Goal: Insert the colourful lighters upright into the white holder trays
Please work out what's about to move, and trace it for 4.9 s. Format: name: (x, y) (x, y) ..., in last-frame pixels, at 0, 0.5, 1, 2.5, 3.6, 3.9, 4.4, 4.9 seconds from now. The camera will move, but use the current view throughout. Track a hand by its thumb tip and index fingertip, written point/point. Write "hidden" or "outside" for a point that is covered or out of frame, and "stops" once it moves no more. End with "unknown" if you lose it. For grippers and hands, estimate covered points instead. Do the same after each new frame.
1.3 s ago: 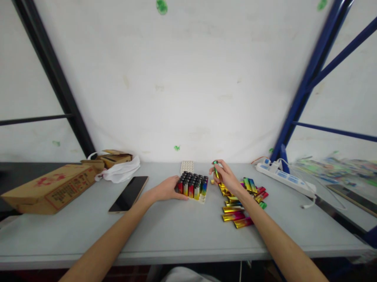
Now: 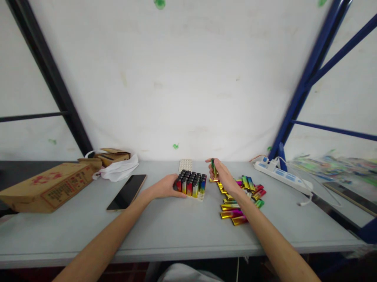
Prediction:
green and gold lighter: (214, 168) (204, 182) (204, 187) stops
green and gold lighter: hidden hidden hidden (232, 177) (218, 170) (217, 172) (215, 172) (213, 174)
right hand: (215, 159)/(207, 166) (202, 182)/(204, 180) (201, 191)/(200, 187) (228, 180)/(228, 180) (209, 166)/(216, 177) (210, 169)/(216, 178) (207, 168)/(215, 178) (206, 173)/(212, 181)

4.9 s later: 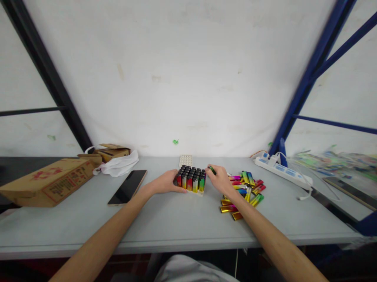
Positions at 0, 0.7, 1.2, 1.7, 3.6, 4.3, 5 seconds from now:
white holder tray full of lighters: (190, 184) (190, 184) (190, 184) (190, 185) (178, 180) (190, 163) (190, 163)
white holder tray: (186, 160) (186, 160) (186, 160) (186, 160) (188, 160) (186, 187) (196, 180)
green and gold lighter: (213, 170) (213, 166) (202, 180) (201, 185) (189, 181) (198, 160) (199, 160)
left hand: (187, 192)/(186, 178) (187, 192)/(187, 177) (187, 192)/(186, 178) (187, 193)/(186, 178) (173, 188)/(172, 179) (189, 169)/(183, 166) (191, 190)/(187, 178)
right hand: (206, 168)/(211, 177) (207, 163)/(206, 168) (199, 178)/(201, 178) (200, 187)/(201, 182) (195, 164)/(194, 166) (194, 201)/(198, 190) (219, 155)/(222, 166)

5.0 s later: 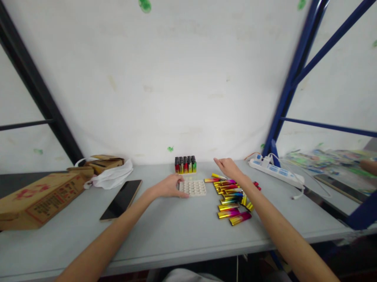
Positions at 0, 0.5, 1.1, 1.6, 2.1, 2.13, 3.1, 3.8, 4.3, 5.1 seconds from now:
white holder tray: (193, 187) (195, 187) (200, 192) stops
silver and gold lighter: (219, 175) (218, 172) (206, 168) (204, 169) (205, 174) (205, 174) (207, 173) (200, 180) (192, 180) (190, 180)
left hand: (188, 197)/(184, 185) (185, 199)/(182, 185) (191, 203)/(189, 187) (194, 204)/(191, 188) (195, 204)/(191, 189) (195, 204)/(191, 189) (193, 204)/(191, 187) (193, 203)/(191, 187) (194, 203)/(191, 189) (193, 203)/(187, 192)
right hand: (215, 160)/(218, 171) (216, 172)/(216, 172) (204, 169)/(205, 167) (200, 168)/(204, 175) (199, 171)/(208, 181) (200, 171)/(207, 181) (202, 171)/(208, 180) (197, 173)/(200, 180) (192, 181)/(194, 184) (214, 174)/(214, 174)

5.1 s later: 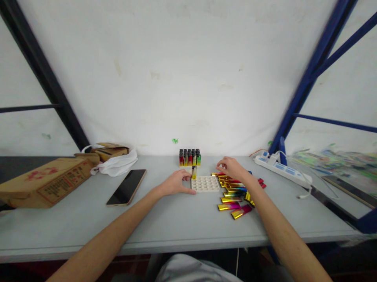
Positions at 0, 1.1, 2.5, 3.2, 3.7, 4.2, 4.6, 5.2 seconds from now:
red and gold lighter: (219, 174) (214, 169) (212, 170) (209, 166) (198, 173) (197, 173) (194, 175) (194, 175)
right hand: (217, 168)/(217, 168) (212, 157)/(211, 166) (209, 163)/(213, 173) (209, 159)/(201, 166) (197, 174)/(195, 171) (197, 175)/(194, 172) (196, 177)/(197, 175) (230, 177)/(230, 178)

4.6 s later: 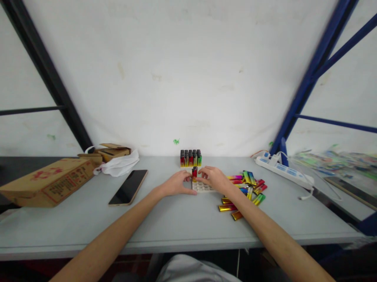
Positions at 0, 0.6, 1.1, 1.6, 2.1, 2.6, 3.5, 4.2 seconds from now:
purple and gold lighter: (235, 177) (235, 177) (227, 168) (216, 167) (214, 167) (211, 173) stops
right hand: (197, 178)/(198, 176) (231, 178)/(231, 178) (224, 168)/(225, 169) (212, 166)/(213, 166) (207, 165)/(209, 174) (209, 168)/(213, 177) (209, 167)/(213, 179) (209, 162)/(202, 173)

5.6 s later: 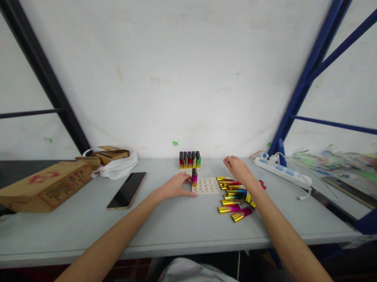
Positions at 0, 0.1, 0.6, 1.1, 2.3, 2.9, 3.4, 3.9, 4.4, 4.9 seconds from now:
green and gold lighter: hidden hidden (240, 175) (228, 165) (213, 173) (212, 173) (213, 173) (206, 178) (197, 184) (195, 183)
right hand: (225, 162)/(224, 164) (239, 163)/(240, 164) (237, 173)/(240, 174) (224, 162)/(224, 161) (206, 170)/(213, 178) (204, 171)/(214, 179) (207, 172)/(213, 179) (202, 171)/(208, 178) (195, 185)/(199, 186) (221, 172)/(221, 173)

